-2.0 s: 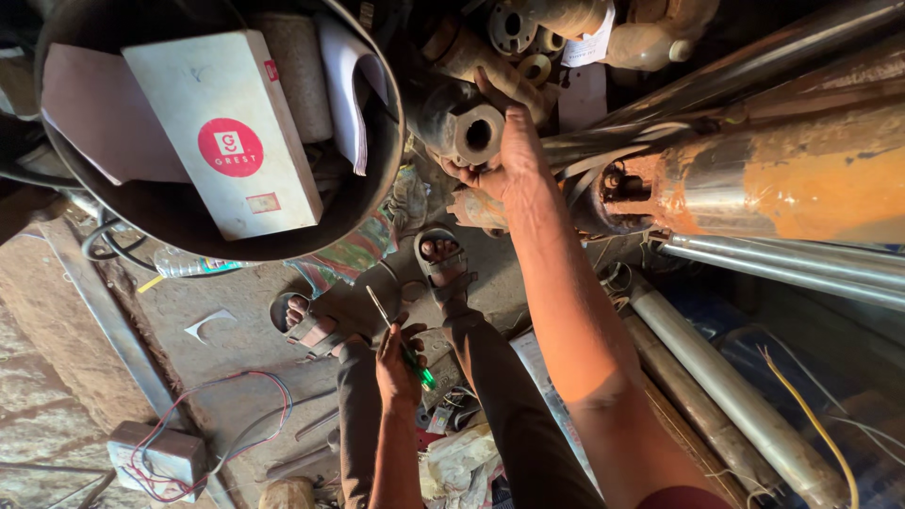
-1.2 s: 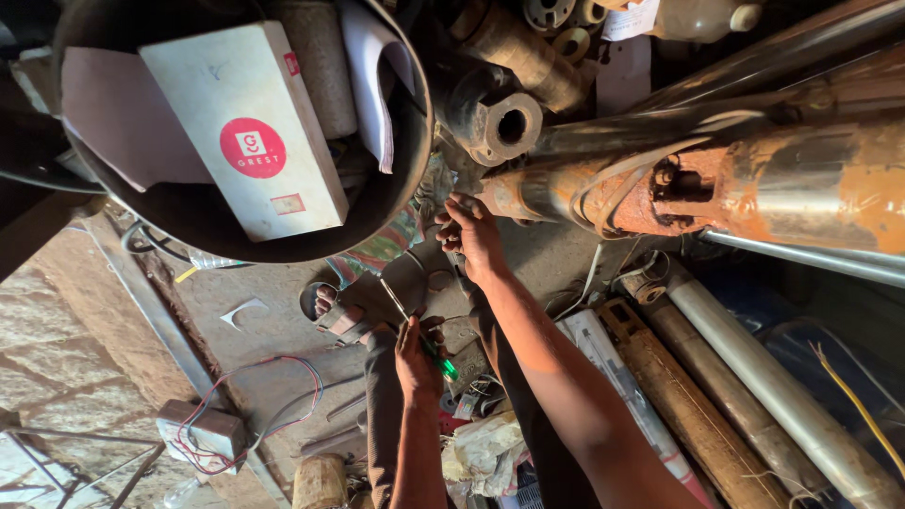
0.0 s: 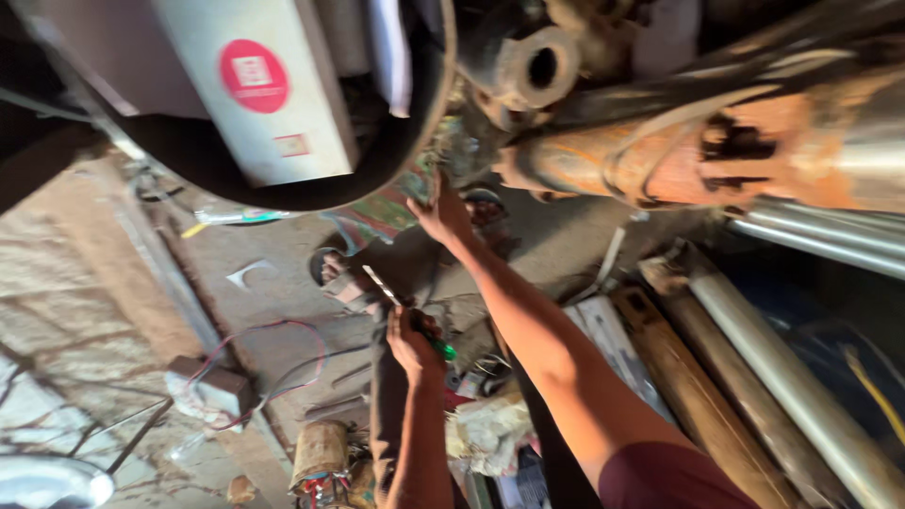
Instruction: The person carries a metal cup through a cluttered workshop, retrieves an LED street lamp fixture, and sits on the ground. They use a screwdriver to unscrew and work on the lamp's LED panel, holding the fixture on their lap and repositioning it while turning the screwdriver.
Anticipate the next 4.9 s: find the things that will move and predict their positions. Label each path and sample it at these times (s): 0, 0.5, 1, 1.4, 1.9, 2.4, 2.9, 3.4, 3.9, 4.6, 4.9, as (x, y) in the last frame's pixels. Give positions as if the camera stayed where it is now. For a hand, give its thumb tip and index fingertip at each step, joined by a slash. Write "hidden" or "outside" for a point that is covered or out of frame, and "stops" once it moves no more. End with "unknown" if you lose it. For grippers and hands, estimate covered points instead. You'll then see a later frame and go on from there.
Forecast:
green-handled screwdriver: (416, 320) (412, 329) (417, 404) (362, 501) outside outside outside outside outside outside outside
green and pink striped bag: (385, 212) (349, 239) (302, 216) (351, 154) stops
left hand: (398, 306)/(414, 301) (393, 315)/(409, 305) (393, 362)/(414, 360) (355, 475)/(371, 447) outside outside outside outside outside outside outside
right hand: (403, 195)/(435, 157) (384, 264)/(398, 242) (408, 229)/(431, 179) (459, 435)/(459, 416) outside outside outside/(808, 502) outside outside outside outside

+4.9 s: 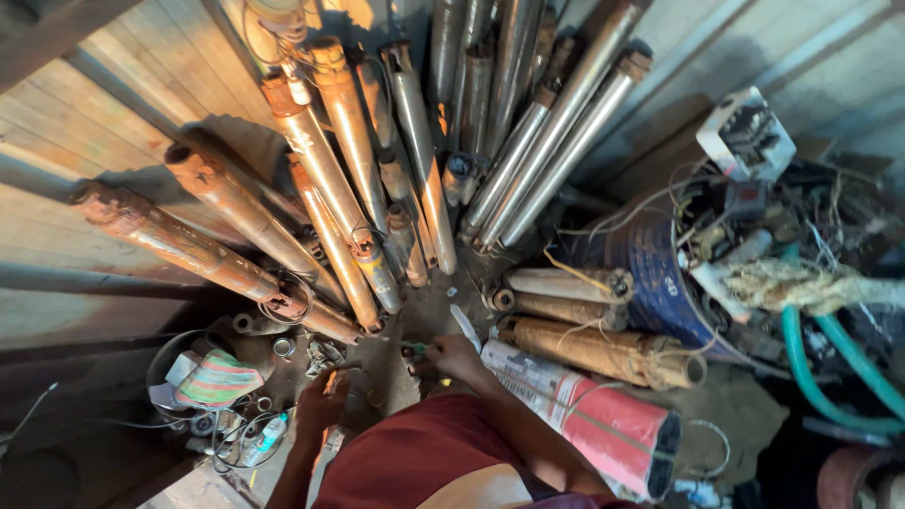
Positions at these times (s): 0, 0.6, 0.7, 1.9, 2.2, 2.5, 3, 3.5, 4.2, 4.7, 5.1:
green-handled screwdriver: (410, 351) (375, 393) (367, 398) (329, 424) (334, 418) (292, 422) (240, 467) (240, 464) (239, 460) (272, 422) (352, 344)
left hand: (349, 375)/(343, 363) (381, 398)/(374, 388) (370, 404)/(362, 393) (335, 429)/(336, 413) (334, 418)/(335, 404) (299, 417)/(295, 416) (244, 452)/(256, 474) (244, 464)/(256, 485) (251, 454)/(256, 461) (291, 415)/(280, 429) (360, 346)/(351, 348)
right hand: (421, 347)/(429, 348) (399, 389)/(402, 380) (388, 395)/(391, 387) (351, 414)/(352, 409) (350, 403)/(355, 396) (432, 388)/(436, 371) (362, 435)/(358, 400) outside (391, 429)/(411, 398) outside (601, 422)/(613, 418)

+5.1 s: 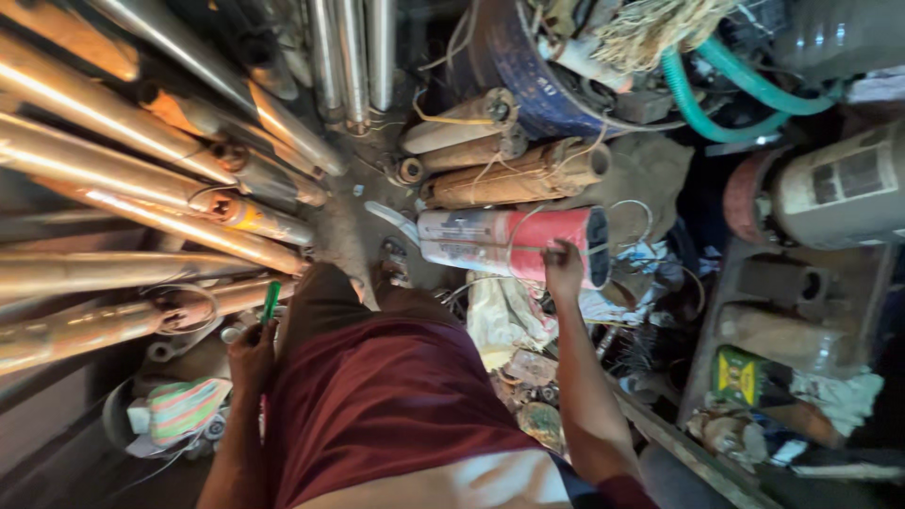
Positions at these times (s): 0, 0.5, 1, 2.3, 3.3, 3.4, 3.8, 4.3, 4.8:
green-handled screwdriver: (266, 317) (303, 215) (317, 156) (308, 104) (447, 13) (449, 3) outside outside outside
left hand: (274, 316)/(270, 318) (305, 222)/(303, 225) (315, 158)/(313, 168) (308, 105)/(303, 120) (448, 18)/(450, 27) (450, 6)/(454, 20) outside/(451, 10) outside outside
right hand: (545, 244)/(555, 233) (675, 149)/(661, 177) (671, 129)/(651, 153) (645, 151)/(627, 169) (645, 158)/(628, 184) (643, 162)/(628, 184) (651, 165)/(631, 182) (645, 161)/(628, 183) (643, 152)/(626, 179)

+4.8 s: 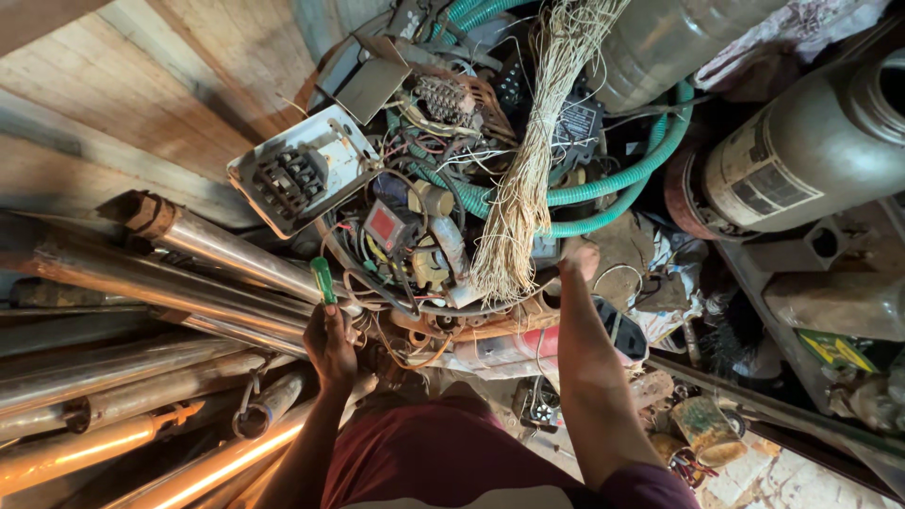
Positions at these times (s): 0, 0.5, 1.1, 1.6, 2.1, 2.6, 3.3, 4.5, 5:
green-handled screwdriver: (328, 298) (316, 268) outside (415, 10) outside (507, 218) outside (569, 428) outside
grey LED street lamp fixture: (371, 88) (371, 88) (364, 94) (354, 103) (366, 64) (525, 269) outside outside outside
left hand: (328, 306)/(348, 307) (317, 273)/(332, 283) (398, 18)/(404, 4) (405, 25)/(395, 9) outside unknown
right hand: (577, 222)/(584, 244) (569, 230)/(587, 243) (577, 238)/(580, 256) (565, 249)/(578, 264) (567, 230)/(579, 246) (573, 225)/(567, 238) outside/(777, 466) outside outside

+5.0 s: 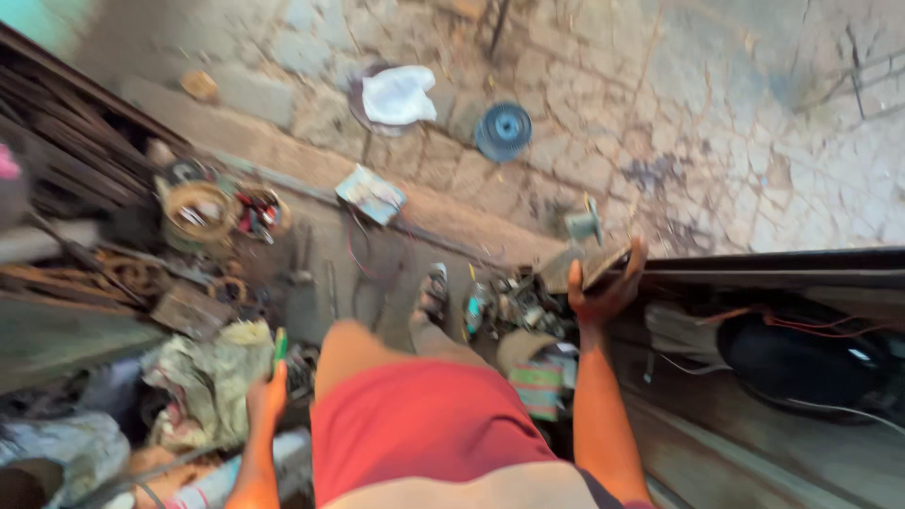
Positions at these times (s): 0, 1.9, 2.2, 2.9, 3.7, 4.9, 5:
green-handled screwdriver: (279, 361) (371, 178) (398, 204) (386, 166) (369, 111) (417, 74) (419, 71)
grey LED street lamp fixture: (587, 269) hidden hidden (379, 69) (358, 66) (381, 99) (381, 99)
left hand: (291, 346)/(279, 353) (375, 172)/(371, 178) (401, 195)/(397, 199) (422, 206)/(420, 210) (368, 105)/(365, 110) (415, 90)/(417, 82) (419, 88)/(419, 78)

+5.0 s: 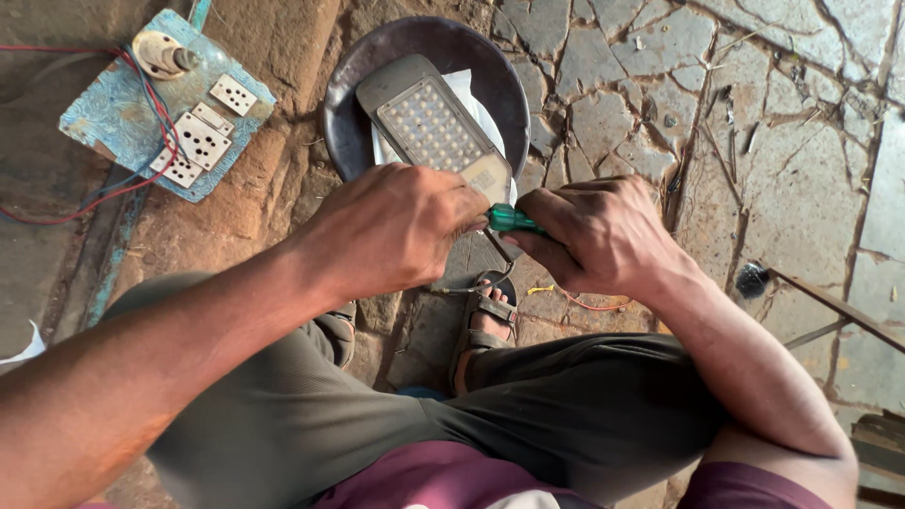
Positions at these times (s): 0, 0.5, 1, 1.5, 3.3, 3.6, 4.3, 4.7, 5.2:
green-handled screwdriver: (493, 218) (495, 256) (507, 241) (504, 259) hidden (682, 185) (487, 249) (506, 307) (455, 243)
red-handled cutting pliers: hidden hidden hidden hidden hidden hidden (532, 242) (484, 320) (548, 362)
left hand: (434, 215)/(469, 217) (431, 248)/(480, 238) (443, 244)/(464, 221) (456, 250)/(469, 232) unknown
right hand: (516, 242)/(547, 229) (523, 282)/(551, 268) (511, 268)/(528, 255) (525, 274)/(543, 270) unknown

